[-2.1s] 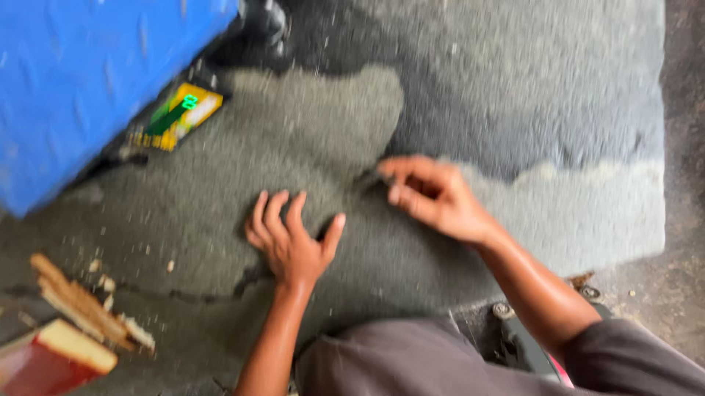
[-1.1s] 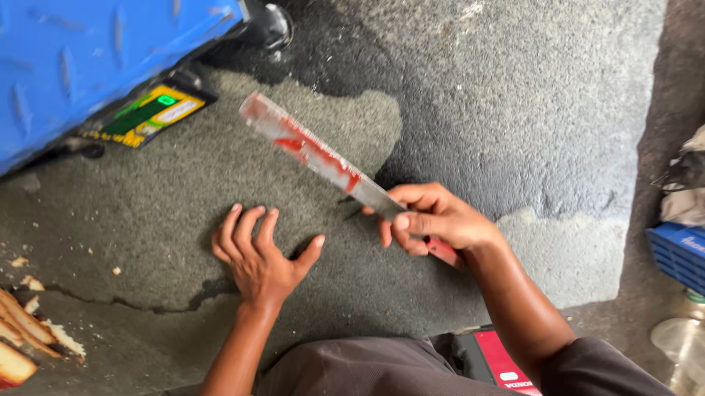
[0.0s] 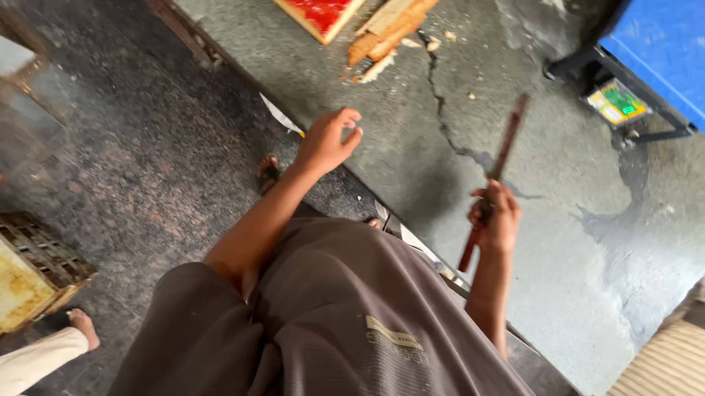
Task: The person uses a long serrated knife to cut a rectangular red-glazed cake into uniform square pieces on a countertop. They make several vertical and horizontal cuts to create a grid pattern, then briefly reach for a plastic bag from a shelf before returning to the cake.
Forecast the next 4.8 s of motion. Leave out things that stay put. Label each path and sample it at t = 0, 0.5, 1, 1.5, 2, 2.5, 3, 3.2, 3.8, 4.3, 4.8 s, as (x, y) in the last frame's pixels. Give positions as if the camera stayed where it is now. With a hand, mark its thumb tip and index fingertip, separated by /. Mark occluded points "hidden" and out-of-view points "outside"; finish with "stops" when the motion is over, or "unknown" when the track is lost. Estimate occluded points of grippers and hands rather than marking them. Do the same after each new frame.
long serrated knife with red handle: (497, 174) (289, 0) outside outside outside outside (343, 14) (348, 14) outside outside outside
rectangular red-glazed cake: (319, 11) (319, 11) (319, 11) (319, 11) (319, 11) (319, 11) outside outside outside stops
left hand: (360, 131)/(354, 115) (167, 15)/(177, 16) outside outside outside outside outside outside outside outside outside
right hand: (497, 185)/(488, 178) (290, 35)/(306, 14) outside outside outside outside (313, 37)/(318, 38) (312, 40)/(317, 40) outside (262, 13)/outside (325, 5)/(340, 6)

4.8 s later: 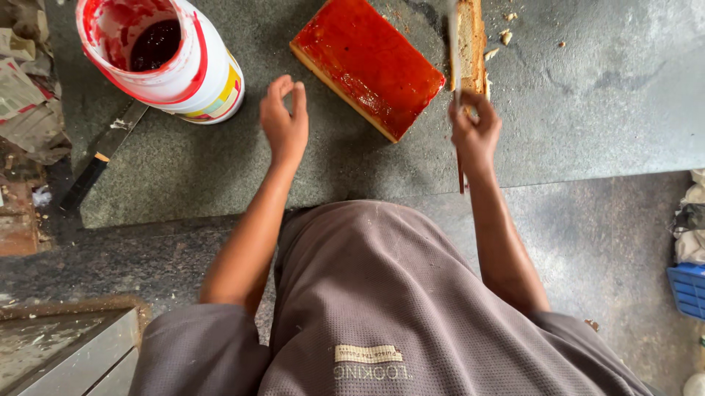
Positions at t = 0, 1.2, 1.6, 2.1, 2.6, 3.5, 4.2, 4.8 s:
long serrated knife with red handle: (456, 77) (387, 155) (393, 140) (438, 114) (448, 113) (416, 96) (478, 79) (444, 107)
left hand: (301, 86)/(288, 77) (303, 104)/(286, 91) (304, 103)/(287, 90) (310, 105)/(295, 92) (395, 144)/(337, 100) (364, 138)/(331, 94) (366, 136)/(333, 93) (363, 135)/(326, 96)
right hand: (454, 106)/(457, 94) (396, 169)/(389, 150) (402, 174)/(399, 146) (435, 148)/(435, 122) (446, 134)/(433, 129) (415, 100)/(416, 83) (473, 116)/(482, 84) (442, 132)/(449, 120)

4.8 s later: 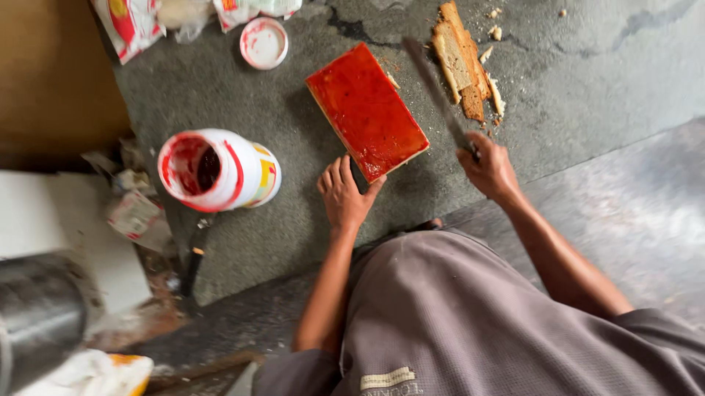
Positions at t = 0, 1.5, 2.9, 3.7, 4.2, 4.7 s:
long serrated knife with red handle: (454, 126) (368, 128) (369, 129) (377, 131) (365, 143) (363, 147)
right hand: (460, 150)/(464, 136) (392, 155)/(392, 137) (394, 160)/(392, 142) (396, 156)/(394, 140) (394, 162)/(394, 149) (397, 167)/(396, 152)

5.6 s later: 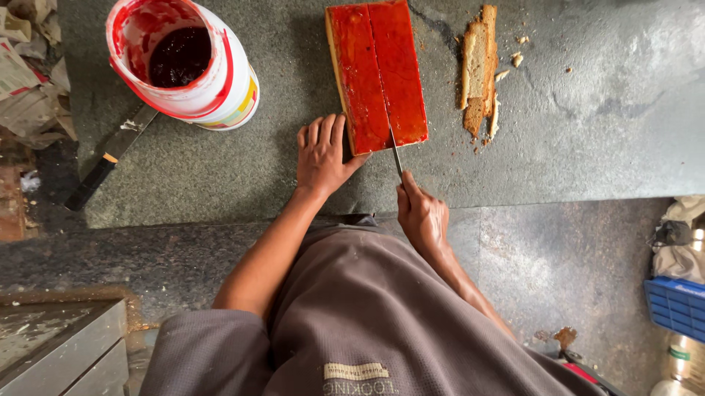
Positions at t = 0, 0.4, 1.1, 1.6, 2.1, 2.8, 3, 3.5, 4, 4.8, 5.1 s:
long serrated knife with red handle: (398, 163) (394, 166) (486, 160) (511, 81) (511, 81) (481, 108) (458, 109) (480, 114) (456, 101) (332, 136) (316, 144)
rectangular red-glazed cake: (377, 76) (377, 76) (377, 76) (379, 97) (380, 89) (373, 90) (377, 96) (375, 96) (373, 91) stops
left hand: (370, 153)/(340, 115) (370, 151)/(340, 114) (343, 82)/(340, 87) (361, 101)/(378, 128) (347, 164)/(325, 158) (346, 148)/(296, 102) (352, 175)/(308, 121) (346, 156)/(306, 108) (338, 145)/(283, 100) (324, 153)/(278, 83) (318, 152)/(278, 88)
right hand: (399, 181)/(405, 166) (394, 184)/(400, 170) (462, 189)/(473, 177) outside/(370, 35) (494, 95)/(498, 113) (455, 153)/(464, 147) (442, 147)/(451, 146) (456, 148)/(469, 147) (424, 135)/(434, 129) (348, 166)/(353, 157) (337, 167)/(344, 158)

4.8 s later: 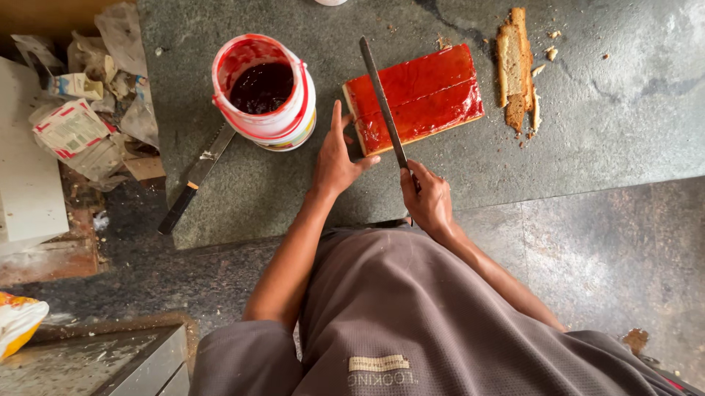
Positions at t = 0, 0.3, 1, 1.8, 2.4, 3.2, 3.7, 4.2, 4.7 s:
long serrated knife with red handle: (397, 143) (383, 152) (379, 155) (379, 168) (395, 225) (476, 139) (485, 133) (479, 130) (478, 129)
left hand: (378, 163)/(332, 104) (372, 163)/(334, 108) (374, 158)/(335, 113) (368, 158)/(348, 130) (367, 154)/(344, 127) (409, 144)/(394, 103) (414, 148)/(391, 107) (405, 155)/(357, 123) (402, 155)/(357, 125)
right hand: (404, 172)/(407, 163) (394, 174)/(398, 165) (394, 178)/(398, 167) (393, 187)/(396, 179) (418, 253)/(419, 245) (462, 162)/(462, 157) (462, 157)/(463, 149) stops

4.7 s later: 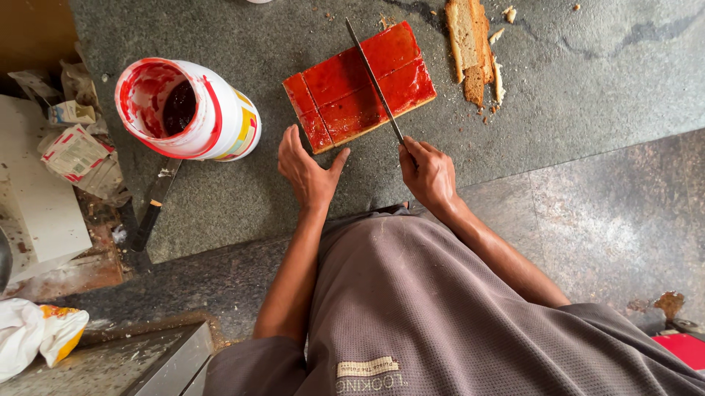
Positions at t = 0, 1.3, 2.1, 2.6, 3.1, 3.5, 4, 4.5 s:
long serrated knife with red handle: (393, 122) (399, 133) (439, 204) (357, 134) (350, 137) stops
left hand: (349, 150)/(293, 127) (374, 127)/(341, 80) (370, 130)/(329, 87) (343, 146)/(282, 111) (341, 145)/(285, 114) (341, 142)/(285, 111) stops
right hand: (401, 149)/(404, 140) (408, 154)/(411, 155) (445, 227)/(446, 214) (365, 158)/(367, 149) (359, 159)/(361, 151) (359, 163)/(362, 151) (359, 161)/(361, 154) (354, 157)/(355, 152)

